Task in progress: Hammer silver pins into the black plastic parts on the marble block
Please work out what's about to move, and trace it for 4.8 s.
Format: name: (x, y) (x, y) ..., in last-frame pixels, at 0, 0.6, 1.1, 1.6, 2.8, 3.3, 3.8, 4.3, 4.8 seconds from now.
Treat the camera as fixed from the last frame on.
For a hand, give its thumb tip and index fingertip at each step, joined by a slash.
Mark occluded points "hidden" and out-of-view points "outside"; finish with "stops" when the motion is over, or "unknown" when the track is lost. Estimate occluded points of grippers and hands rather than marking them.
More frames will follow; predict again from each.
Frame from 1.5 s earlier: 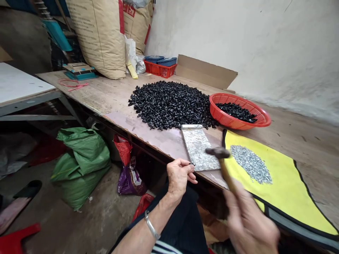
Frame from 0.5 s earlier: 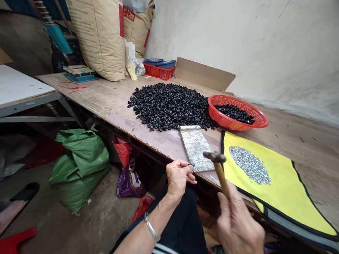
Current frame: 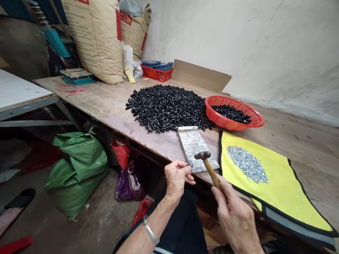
wooden-handled hammer: (217, 183) (208, 163) (209, 166) stops
small black plastic part: (190, 166) (185, 169) (189, 172) (224, 123) hidden hidden hidden hidden hidden
small black plastic part: hidden hidden hidden hidden (170, 128) (174, 126) (197, 171) (191, 177) (191, 178)
small silver pin: hidden hidden hidden hidden hidden hidden (209, 173) (192, 175) hidden
left hand: (192, 165)/(188, 167) (184, 168)/(181, 170) (189, 170)/(186, 173) (191, 170)/(188, 163) (173, 121)/(170, 123) (174, 125)/(172, 122) (200, 172)/(197, 169) (195, 180)/(191, 177) (193, 180)/(193, 181)
right hand: (213, 187)/(213, 175) (209, 166)/(207, 170) (194, 167)/(191, 177) (224, 124)/(224, 131) (246, 163)/(241, 162) (251, 163)/(246, 162) (210, 177)/(209, 177) (194, 177)/(195, 174) (193, 179)/(193, 178)

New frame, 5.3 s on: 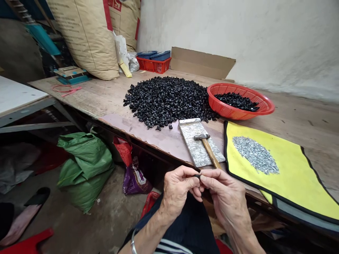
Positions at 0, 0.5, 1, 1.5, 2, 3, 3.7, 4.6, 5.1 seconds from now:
wooden-handled hammer: (215, 161) (215, 160) (228, 174) (226, 181) (226, 178) (229, 178) (225, 171) (223, 167) (223, 167)
small black plastic part: (199, 176) (196, 162) (194, 159) (193, 159) (194, 159) (193, 159) (192, 160) (197, 175) (194, 173)
left hand: (200, 179)/(200, 176) (197, 162)/(195, 162) (196, 159)/(193, 160) (195, 159)/(192, 161) (195, 159)/(192, 162) (194, 160)/(192, 162) (194, 160)/(191, 162) (197, 176)/(198, 178) (194, 171)/(190, 173)
right hand: (201, 176)/(203, 175) (213, 165)/(216, 162) (217, 165)/(220, 172) (228, 187)/(225, 180) (226, 187)/(224, 175) (228, 189)/(227, 174) (223, 176)/(223, 167) (200, 181)/(200, 174) (202, 176)/(197, 173)

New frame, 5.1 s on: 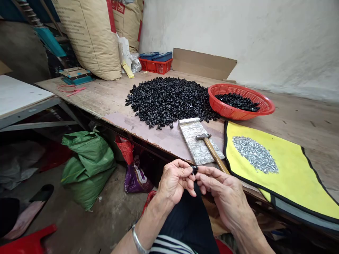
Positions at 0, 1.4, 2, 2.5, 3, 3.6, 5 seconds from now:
wooden-handled hammer: (219, 162) (219, 162) (219, 162) (219, 162) (219, 162) (219, 162) (232, 172)
small black plastic part: hidden hidden (198, 158) (201, 158) (198, 165) (195, 166) (194, 157)
left hand: (194, 167)/(190, 169) (176, 119)/(175, 121) (196, 154)/(191, 158) (204, 158)/(201, 153) (200, 166)/(197, 166) (198, 168)/(196, 169) (197, 156)/(194, 158)
right hand: (201, 172)/(197, 169) (248, 146)/(252, 154) (230, 155)/(232, 159) unknown

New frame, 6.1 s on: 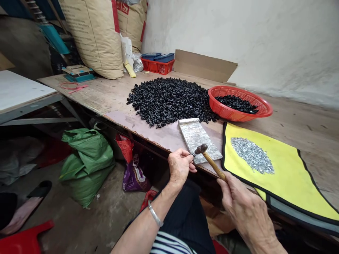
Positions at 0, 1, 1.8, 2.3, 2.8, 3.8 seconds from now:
wooden-handled hammer: (220, 174) (236, 170) (215, 178) (224, 173) (212, 178) (216, 164)
small black plastic part: (193, 155) (192, 155) (192, 155) (192, 156) (190, 154) (191, 173)
left hand: (194, 156)/(192, 157) (193, 157)/(192, 157) (194, 156)/(191, 158) (194, 156)/(192, 158) (195, 155)/(191, 157) (189, 176)/(190, 177)
right hand: (223, 180)/(222, 171) (228, 180)/(232, 166) (224, 182)/(227, 168) (220, 183)/(223, 168) (216, 183)/(216, 170) (194, 179)/(193, 173)

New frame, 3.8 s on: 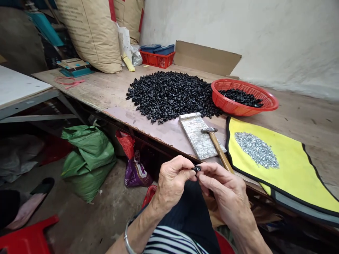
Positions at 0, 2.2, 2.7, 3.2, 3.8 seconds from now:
small black plastic part: hidden hidden hidden (160, 112) (203, 133)
left hand: (195, 172)/(197, 173) (162, 121)/(164, 118) (166, 119)/(167, 119) (161, 107)/(155, 109) (205, 131)/(201, 131)
right hand: (200, 175)/(199, 169) (227, 165)/(231, 173) (261, 147)/(257, 148) unknown

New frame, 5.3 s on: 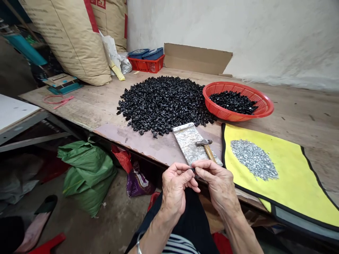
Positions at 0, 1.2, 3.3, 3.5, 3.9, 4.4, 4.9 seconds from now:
small black plastic part: (192, 169) (189, 176) hidden hidden (204, 209) (200, 205) (203, 205)
small silver pin: (191, 166) hidden hidden hidden (207, 209) (203, 206) hidden
left hand: (193, 169)/(190, 169) (190, 173)/(190, 176) unknown
right hand: (196, 167)/(196, 166) (190, 173)/(191, 175) unknown

